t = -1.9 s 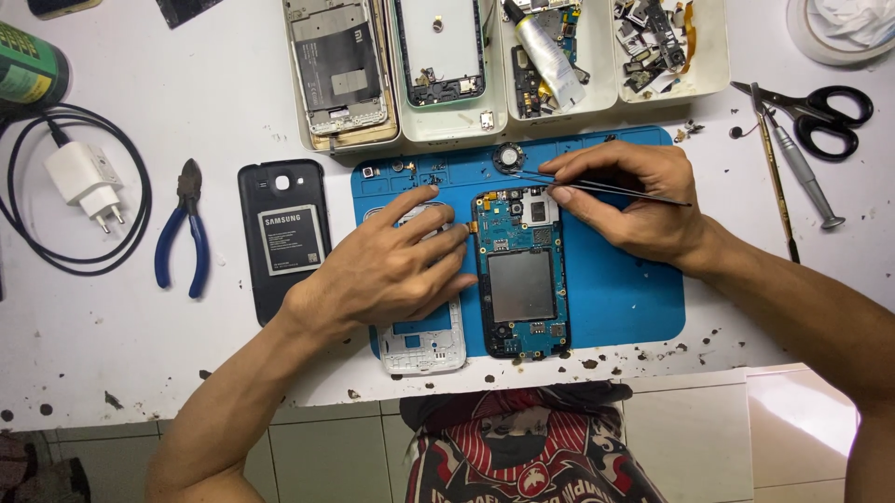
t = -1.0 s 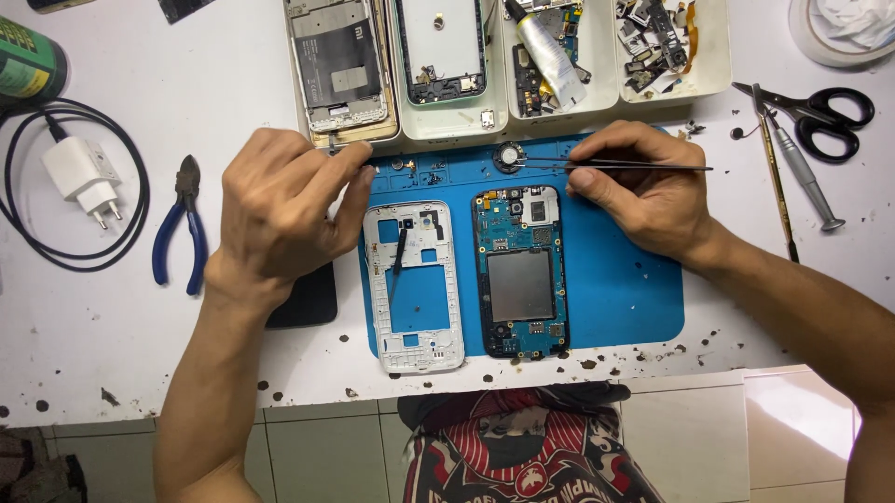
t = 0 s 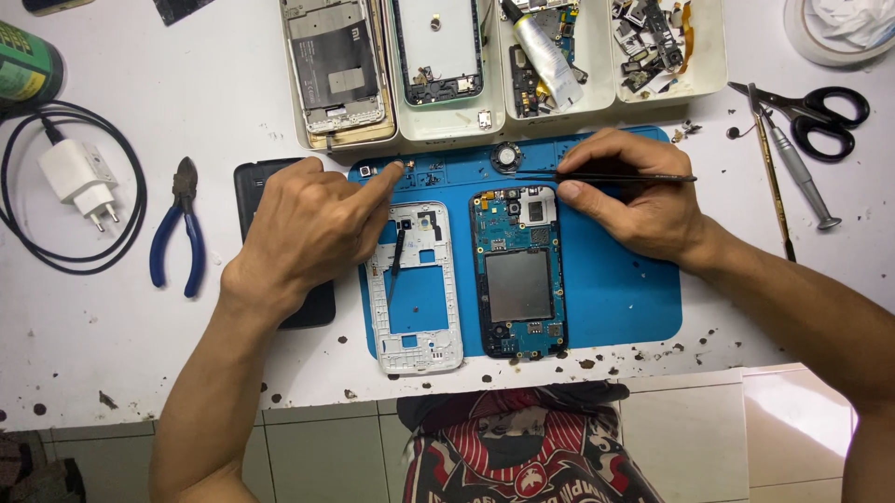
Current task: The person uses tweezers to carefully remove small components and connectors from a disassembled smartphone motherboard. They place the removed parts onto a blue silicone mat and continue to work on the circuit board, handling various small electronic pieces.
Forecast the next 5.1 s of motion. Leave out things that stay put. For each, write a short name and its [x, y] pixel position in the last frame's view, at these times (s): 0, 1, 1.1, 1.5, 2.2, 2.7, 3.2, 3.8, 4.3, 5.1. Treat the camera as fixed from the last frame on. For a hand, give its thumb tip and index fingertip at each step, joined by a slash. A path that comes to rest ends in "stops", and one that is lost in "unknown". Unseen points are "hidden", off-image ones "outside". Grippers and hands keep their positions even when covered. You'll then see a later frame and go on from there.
black tweezers: [604, 177] [583, 210] [584, 210] [582, 211] [577, 211] [578, 211] [577, 210] [576, 211] [573, 212] [583, 195]
left hand: [385, 192]/[399, 165] [441, 250]/[470, 229] [442, 251]/[469, 230] [449, 246]/[461, 235] stops
right hand: [562, 189]/[563, 168] [541, 212]/[532, 204] [542, 212]/[532, 204] [541, 212]/[532, 204] [540, 213]/[525, 202] [541, 213]/[524, 204] [539, 211]/[524, 203] [540, 213]/[523, 204] [537, 210]/[520, 204] [549, 195]/[535, 187]

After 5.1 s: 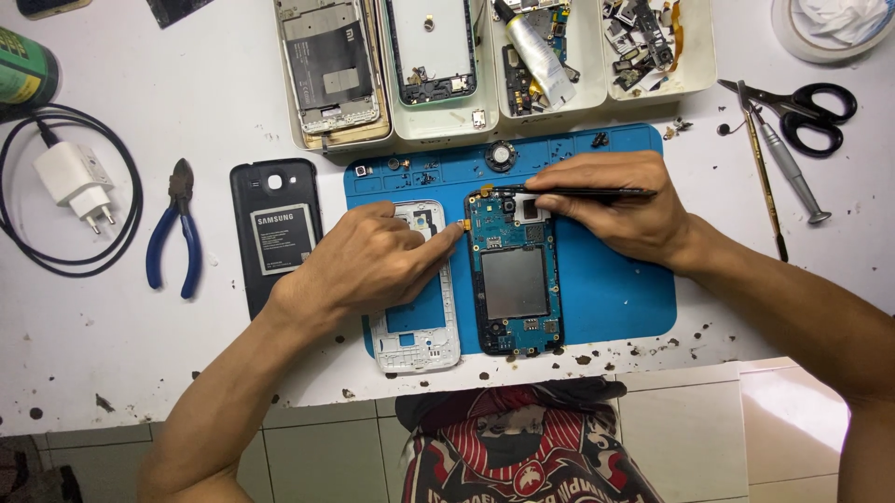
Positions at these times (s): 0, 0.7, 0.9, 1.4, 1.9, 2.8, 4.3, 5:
black tweezers: [576, 191] [595, 176] [594, 179] [584, 188] [576, 196] [591, 197] [581, 221] [585, 227]
small orange flex cable component: [487, 189] [486, 192] [491, 195] [490, 213] [478, 223] [454, 218] [507, 250] [505, 250]
left hand: [442, 244]/[453, 237] [468, 236]/[479, 195] [483, 238]/[482, 178] [486, 241]/[474, 182] [480, 234]/[470, 192] [451, 232]/[454, 200] [485, 254]/[502, 246] [489, 260]/[499, 242]
right hand: [542, 192]/[529, 184] [562, 180]/[552, 173] [562, 183]/[551, 176] [554, 193]/[541, 186] [551, 202]/[536, 194] [561, 211]/[549, 196] [525, 254]/[515, 238] [524, 255]/[518, 242]

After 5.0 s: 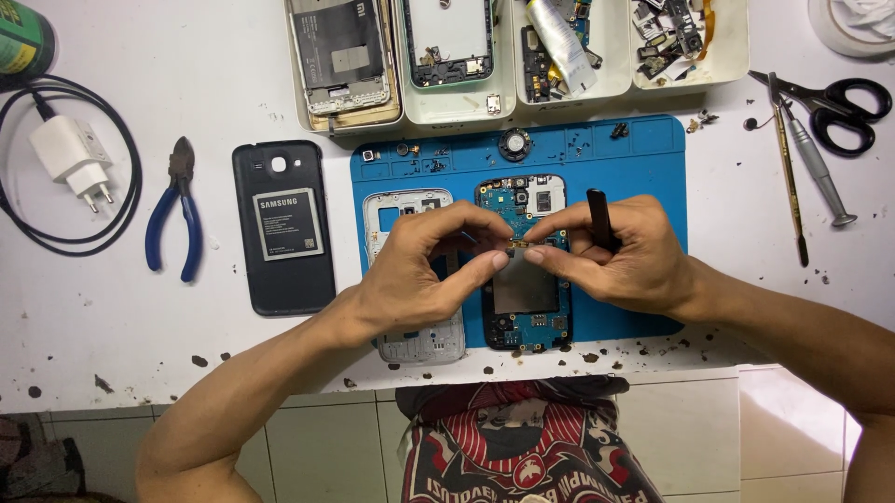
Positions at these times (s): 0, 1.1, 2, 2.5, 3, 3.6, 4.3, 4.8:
black tweezers: [601, 224] [621, 221] [608, 236] [608, 238] [614, 230] stops
right hand: [536, 250]/[531, 236] [550, 238]/[545, 228] [542, 245]/[534, 238] [541, 244]/[530, 239] [546, 239]/[538, 234] stops

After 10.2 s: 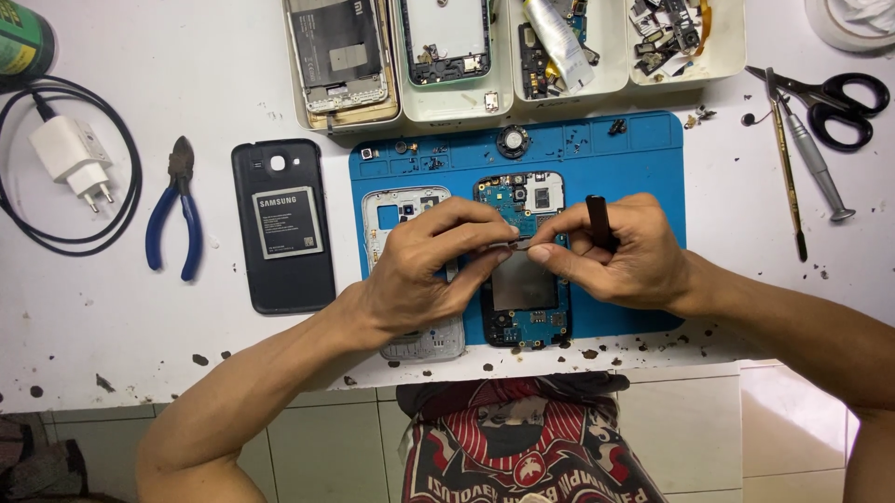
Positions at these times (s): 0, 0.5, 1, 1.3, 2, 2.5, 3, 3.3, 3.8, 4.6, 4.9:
black tweezers: [601, 226] [598, 233] [605, 225] [590, 240] [596, 223] [600, 206] [595, 204] [591, 213] [602, 196] [597, 197] [595, 198]
small orange flex cable component: [519, 245] [517, 251] [518, 252] [517, 252] [509, 241] [514, 239] [520, 239] [518, 247] [463, 188] [401, 147] [397, 146]
left hand: [503, 246]/[521, 234] [502, 246]/[519, 237] [503, 245]/[518, 238] [504, 247]/[520, 240] [500, 246]/[519, 229] [501, 248]/[518, 228] [503, 252]/[521, 237] [508, 254]/[526, 245] [444, 198]/[458, 194] [378, 158]/[390, 154] [374, 155]/[387, 151]
right hand: [536, 249]/[535, 245] [537, 257]/[536, 253] [541, 248]/[538, 246] [536, 253]/[529, 254] [539, 246]/[534, 242] [541, 234]/[537, 232] [538, 235]/[535, 232] [535, 243]/[530, 238] [548, 225]/[536, 215] stops

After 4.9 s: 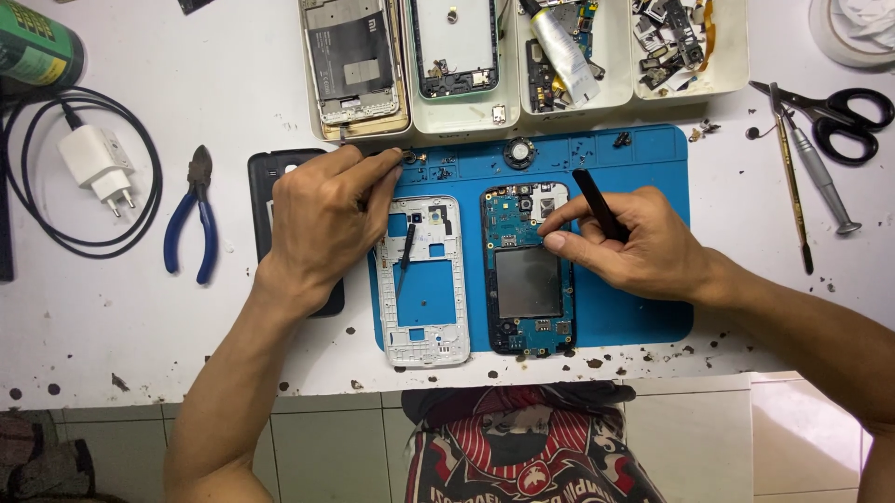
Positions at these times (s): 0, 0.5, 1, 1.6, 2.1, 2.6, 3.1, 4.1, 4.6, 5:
black tweezers: [601, 208] [601, 210] [601, 209] [608, 199] [669, 145] [643, 157] [612, 180] [606, 190] [616, 183] [624, 190]
left hand: [386, 163]/[398, 160] [392, 165]/[396, 163] [395, 168]/[398, 167] [398, 167]/[399, 167] [457, 216]/[458, 191] [481, 257]/[488, 217] [478, 254]/[480, 222] [489, 260]/[494, 221] stops
right hand: [552, 236]/[543, 229] [552, 238]/[542, 229] [551, 238]/[543, 231] [557, 231]/[547, 221] [676, 124]/[599, 161] [644, 138]/[584, 169] [580, 192]/[563, 176] [572, 201]/[557, 186] [583, 193]/[563, 177] [571, 203]/[571, 181]

